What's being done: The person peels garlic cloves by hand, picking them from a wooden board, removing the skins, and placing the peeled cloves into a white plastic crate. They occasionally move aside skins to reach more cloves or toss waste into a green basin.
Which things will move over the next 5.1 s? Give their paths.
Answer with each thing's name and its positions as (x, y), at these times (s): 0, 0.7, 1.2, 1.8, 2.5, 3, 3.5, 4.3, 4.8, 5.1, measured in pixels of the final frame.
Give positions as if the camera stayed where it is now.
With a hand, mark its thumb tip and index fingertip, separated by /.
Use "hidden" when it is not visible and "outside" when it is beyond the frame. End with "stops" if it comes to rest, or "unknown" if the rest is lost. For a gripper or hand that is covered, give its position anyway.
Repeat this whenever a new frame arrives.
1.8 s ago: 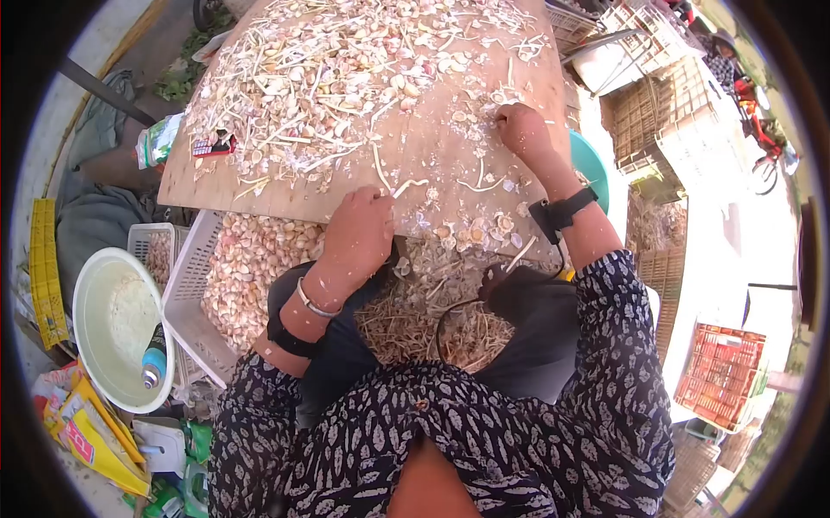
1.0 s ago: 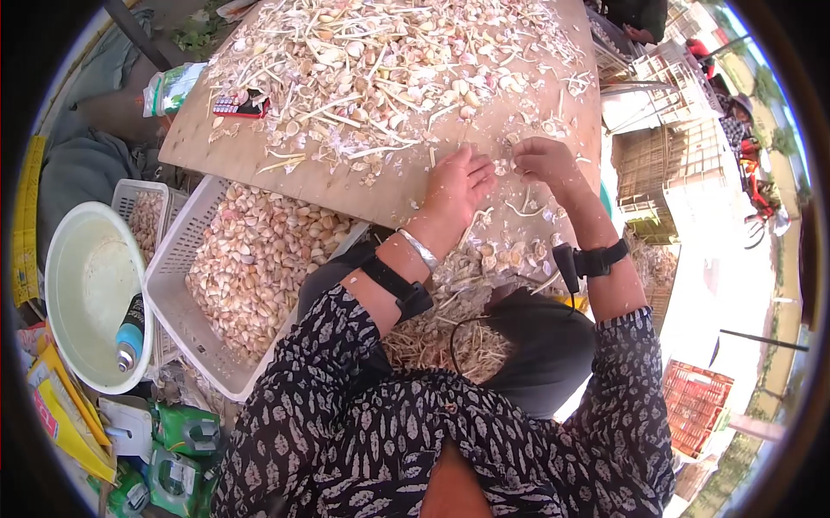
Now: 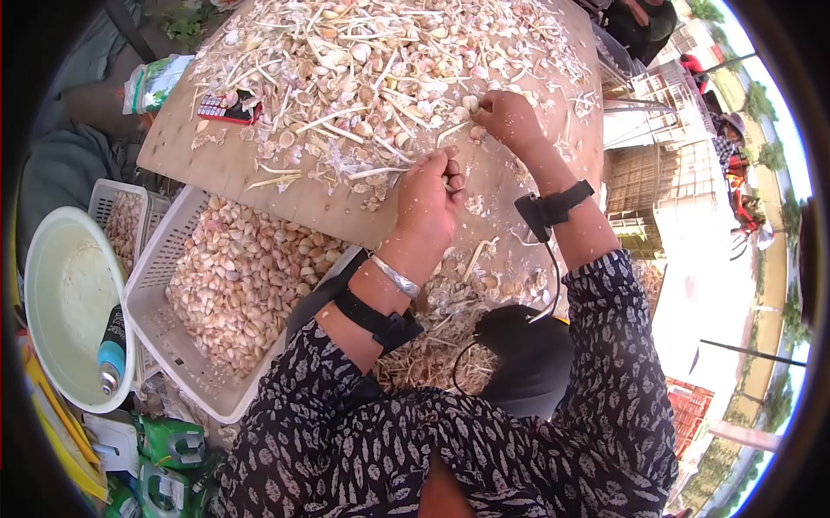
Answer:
yellowish garlic clove: (477, 131) (533, 184) (556, 206) (593, 207) hidden hidden hidden hidden hidden hidden
plump pale garlic clove: hidden hidden hidden hidden hidden hidden hidden (469, 85) (616, 311) (623, 342)
handful of garlic cloves: hidden hidden hidden hidden hidden hidden hidden (436, 179) (444, 180) (461, 186)
left hand: (442, 152)/(451, 154) (524, 194)/(523, 197) (515, 194)/(522, 199) (430, 145)/(438, 145) (414, 139)/(446, 136) (449, 163)/(446, 138) (425, 156)/(439, 155) (427, 150)/(438, 151) (440, 150)/(451, 153) (461, 158)/(469, 159)
right hand: (480, 112)/(483, 107) (533, 180)/(524, 168) (559, 193)/(544, 188) (591, 209)/(586, 203) (561, 424)/(540, 422) outside (479, 103)/(476, 96) (464, 96)/(469, 82) (650, 323)/(632, 278) (644, 491)/(636, 488)

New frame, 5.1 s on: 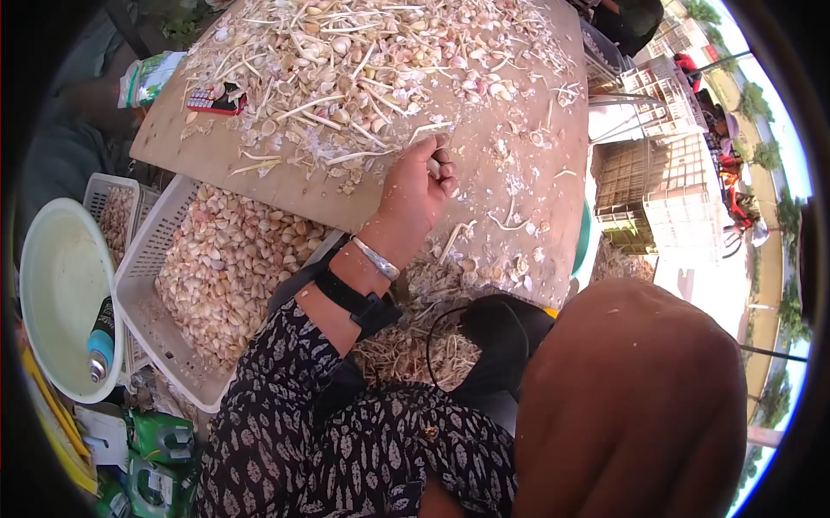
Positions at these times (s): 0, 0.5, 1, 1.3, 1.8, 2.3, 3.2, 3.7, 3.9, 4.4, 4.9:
plump pale garlic clove: (574, 272) (590, 336) (599, 406) (396, 138) hidden hidden hidden hidden hidden hidden hidden
garlic clove with loose white skin: hidden hidden hidden hidden (430, 104) (420, 170) (458, 106) (480, 149) (572, 224) (514, 477) hidden
handful of garlic cloves: (434, 167) (439, 167) (431, 165) (395, 153) (409, 143) (411, 143) (415, 141) (460, 173) (546, 244) hidden hidden
left hand: (434, 139)/(442, 141) (437, 139)/(447, 141) (420, 137)/(438, 142) (376, 123)/(396, 124) (400, 116)/(413, 121) (406, 122)/(409, 125) (417, 112)/(419, 107) (465, 136)/(477, 146) (527, 173)/(572, 205) outside (261, 200)/(259, 186)
right hand: (627, 473)/(616, 468) outside/(554, 517) (633, 414)/(605, 428) (438, 92)/(436, 78) (447, 89)/(438, 95) (434, 159)/(438, 149) (476, 106)/(454, 97) (531, 149)/(516, 154) (532, 161)/(520, 164) (527, 165)/(516, 165) (527, 166)/(516, 165)

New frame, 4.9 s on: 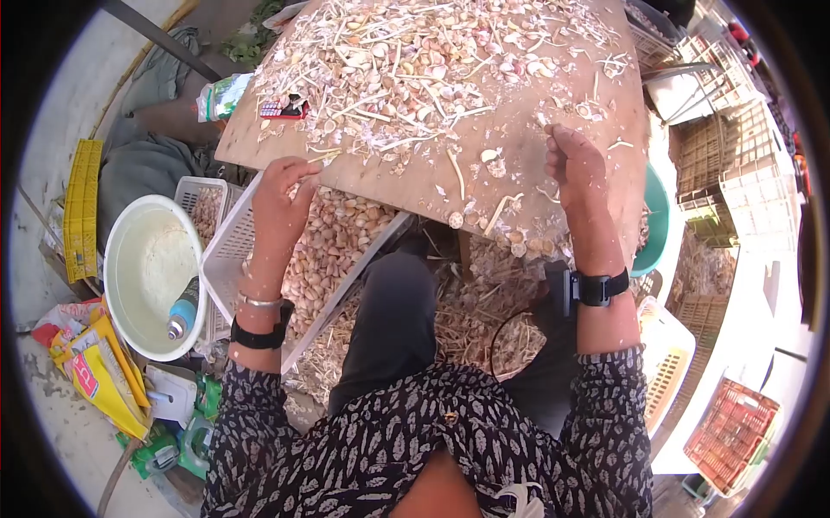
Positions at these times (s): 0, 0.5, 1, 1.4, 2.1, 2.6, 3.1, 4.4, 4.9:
left hand: (314, 179)/(312, 168) (472, 85)/(472, 76) outside (661, 461)/(692, 464) (510, 72)/(512, 67) (764, 344)/(745, 344) (784, 296)/(735, 337) (395, 84)/(430, 88) (386, 82)/(398, 67)
right hand: (558, 131)/(548, 132) (544, 122)/(536, 122) (519, 140)/(518, 136) (586, 119)/(579, 112) (596, 122)/(588, 125) (600, 128)/(592, 130) (590, 125)/(582, 127) (599, 123)/(584, 121) (592, 123)/(581, 122)

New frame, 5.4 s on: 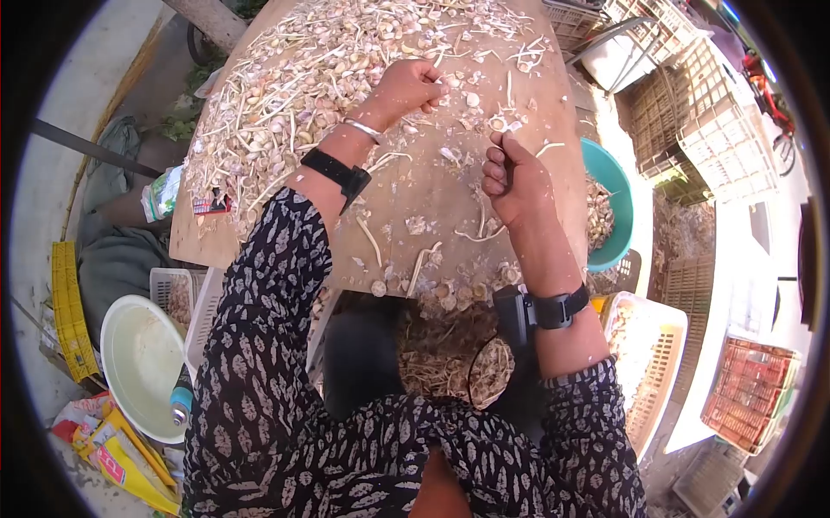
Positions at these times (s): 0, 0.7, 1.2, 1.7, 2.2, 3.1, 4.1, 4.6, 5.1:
pinkish garlic clove: hidden hidden hidden hidden hidden hidden hidden (402, 111) (370, 292)
handful of pale garlic cloves: hidden hidden hidden hidden (323, 112) hidden hidden (372, 157) hidden
left hand: (445, 90)/(443, 89) (489, 88)/(515, 78) (473, 93)/(465, 85) unknown
right hand: (505, 136)/(495, 139) (517, 142)/(507, 145) (517, 142)/(505, 145) (502, 147)/(491, 152) (501, 149)/(491, 150) (485, 150)/(473, 152) (483, 145)/(472, 149) (494, 151)/(483, 152) (485, 153)/(475, 157)

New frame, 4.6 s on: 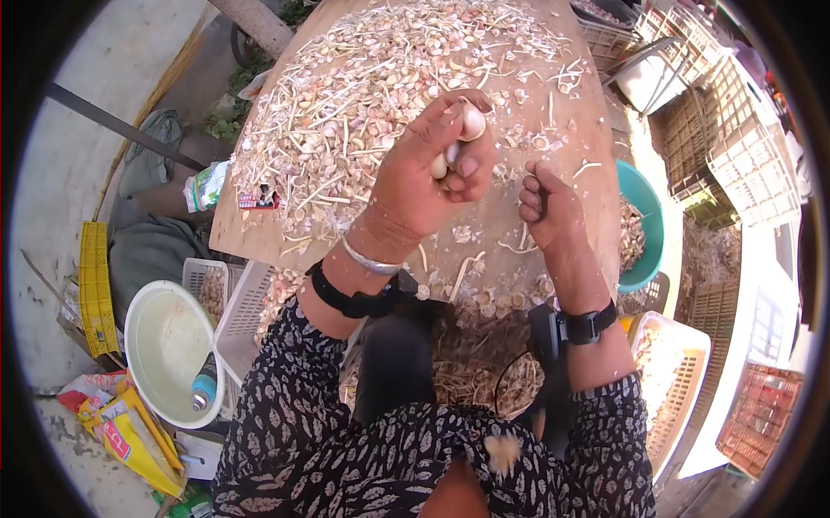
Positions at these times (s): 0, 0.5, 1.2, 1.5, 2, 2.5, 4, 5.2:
pinkish garlic clove: (471, 123) (466, 262) outside outside (419, 312) (464, 391) hidden hidden
handful of pale garlic cloves: (442, 162) hidden hidden hidden hidden (425, 399) (337, 420) hidden
left hand: (449, 111)/(481, 110) outside unknown
right hand: (539, 167)/(529, 168) (531, 169)/(522, 173) (540, 169)/(530, 170) (539, 166)/(528, 166) (539, 190)/(512, 194) (471, 402)/(464, 378) (484, 421)/(480, 426) (468, 90)/(471, 88)

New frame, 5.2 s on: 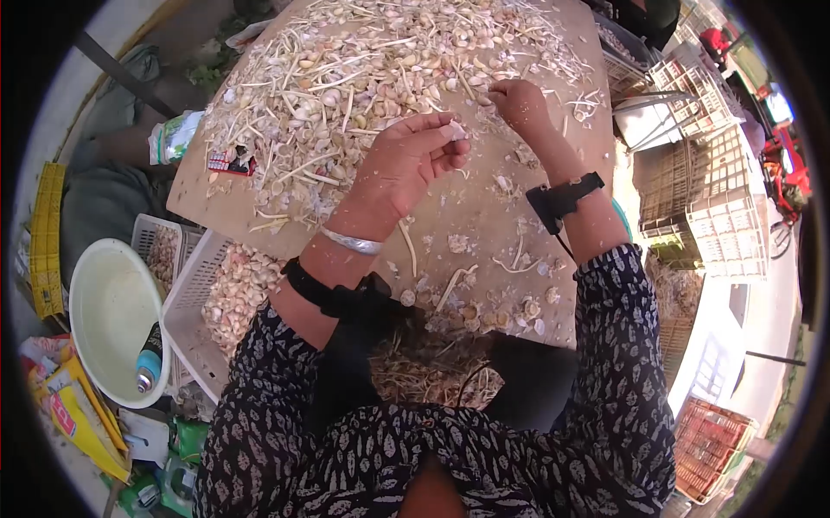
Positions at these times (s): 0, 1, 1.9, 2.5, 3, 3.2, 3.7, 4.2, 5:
handful of pale garlic cloves: hidden hidden hidden hidden (419, 172) (428, 173) (432, 166) (442, 147) hidden
small pale garlic clove: (485, 98) (437, 235) (433, 178) hidden hidden hidden hidden hidden hidden
left hand: (447, 127)/(455, 122) (427, 203)/(425, 197) (423, 171)/(439, 183) (364, 145)/(375, 145) (407, 151)/(418, 150) (413, 153)/(426, 153) (416, 137)/(430, 139) (424, 122)/(439, 126) (478, 125)/(478, 122)
right hand: (494, 95)/(495, 93) (443, 222)/(434, 225) (438, 188)/(434, 185) (485, 226)/(469, 211) (504, 108)/(504, 93) (493, 104)/(487, 89) (480, 109)/(483, 108) (460, 108)/(458, 105) (482, 140)/(475, 111)

